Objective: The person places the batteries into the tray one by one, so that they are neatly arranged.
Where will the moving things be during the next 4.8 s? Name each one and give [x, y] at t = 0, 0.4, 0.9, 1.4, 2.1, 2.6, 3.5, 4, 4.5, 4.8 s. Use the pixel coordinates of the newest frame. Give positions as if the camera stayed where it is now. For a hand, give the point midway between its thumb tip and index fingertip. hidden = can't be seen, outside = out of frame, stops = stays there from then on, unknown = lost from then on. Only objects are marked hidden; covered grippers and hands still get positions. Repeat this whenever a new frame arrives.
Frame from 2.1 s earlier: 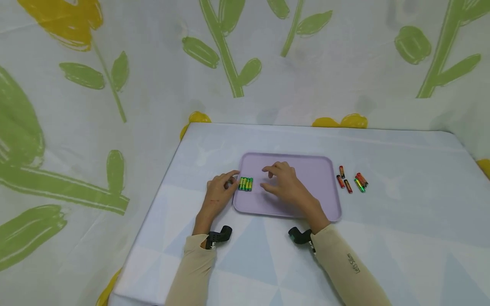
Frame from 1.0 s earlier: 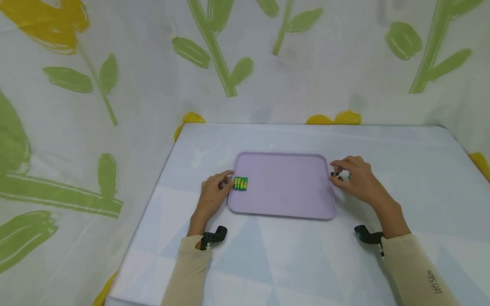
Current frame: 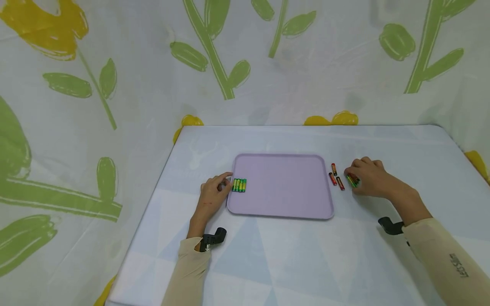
green and yellow battery: [351, 182] [352, 181] [344, 178] [325, 177] [302, 178] [283, 180] [262, 182] [254, 183] [251, 185] [249, 185]
right hand: [348, 183] [351, 185] [342, 181] [325, 180] [301, 181] [282, 183] [260, 186] [252, 187] [248, 188] [247, 188]

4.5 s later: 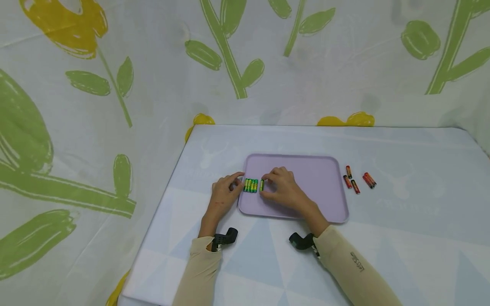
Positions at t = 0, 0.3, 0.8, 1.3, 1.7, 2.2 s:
right hand: [260, 188] [258, 188] [257, 188] [266, 185] [284, 183] [307, 180]

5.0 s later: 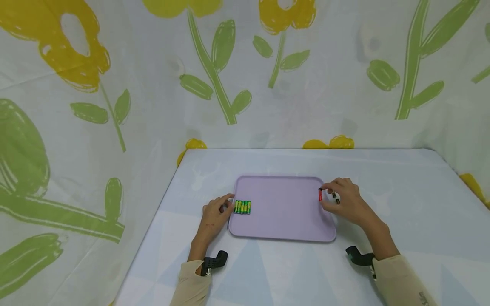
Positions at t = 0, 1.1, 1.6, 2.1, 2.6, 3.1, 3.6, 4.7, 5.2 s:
red and black battery: [320, 195] [285, 200] [269, 204] [260, 207] [256, 208] stops
right hand: [321, 198] [284, 204] [269, 208] [260, 211] [255, 212] [252, 211] [251, 210] [300, 201] [326, 199]

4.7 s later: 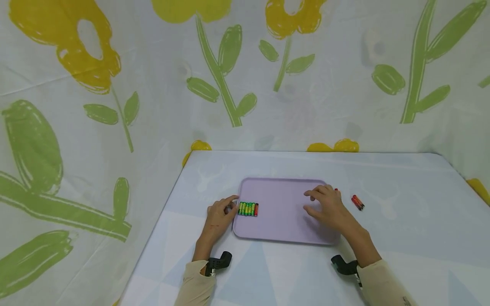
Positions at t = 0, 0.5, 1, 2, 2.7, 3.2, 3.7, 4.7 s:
red and black battery: [342, 208] [342, 208] [342, 208] [341, 208] [325, 200] [309, 198] [295, 201] [271, 206]
right hand: [304, 203] [331, 202] [339, 207] [340, 210] [325, 203] [309, 202] [294, 204] [270, 210]

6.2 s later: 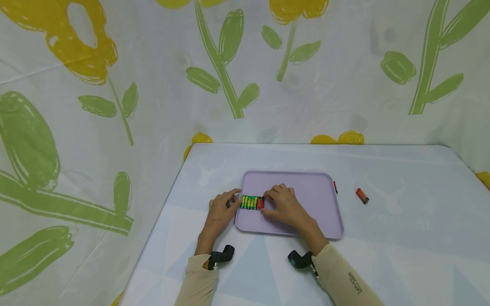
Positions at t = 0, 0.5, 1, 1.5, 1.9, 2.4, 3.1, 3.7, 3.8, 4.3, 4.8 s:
red and black battery: [335, 187] [335, 187] [335, 187] [335, 187] [335, 187] [336, 186] [336, 185] [315, 186] [314, 187] [301, 190] [284, 195]
right hand: [262, 206] [267, 202] [297, 190] [324, 184] [335, 184] [335, 189] [336, 188] [316, 190] [314, 190] [300, 194] [283, 199]

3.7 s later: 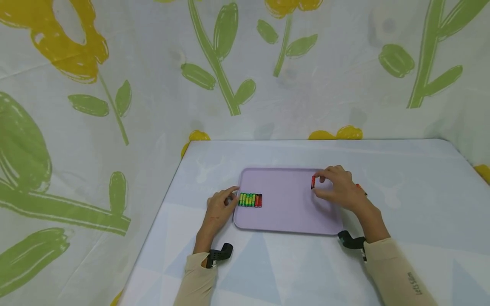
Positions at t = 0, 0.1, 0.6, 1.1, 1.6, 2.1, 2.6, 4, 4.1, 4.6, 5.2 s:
red and black battery: [313, 183] [312, 183] [299, 186] [282, 192] [271, 196] [265, 199] stops
right hand: [314, 186] [312, 187] [298, 190] [281, 196] [271, 200] [266, 203] [264, 203] [316, 185] [321, 184] [343, 185] [357, 192]

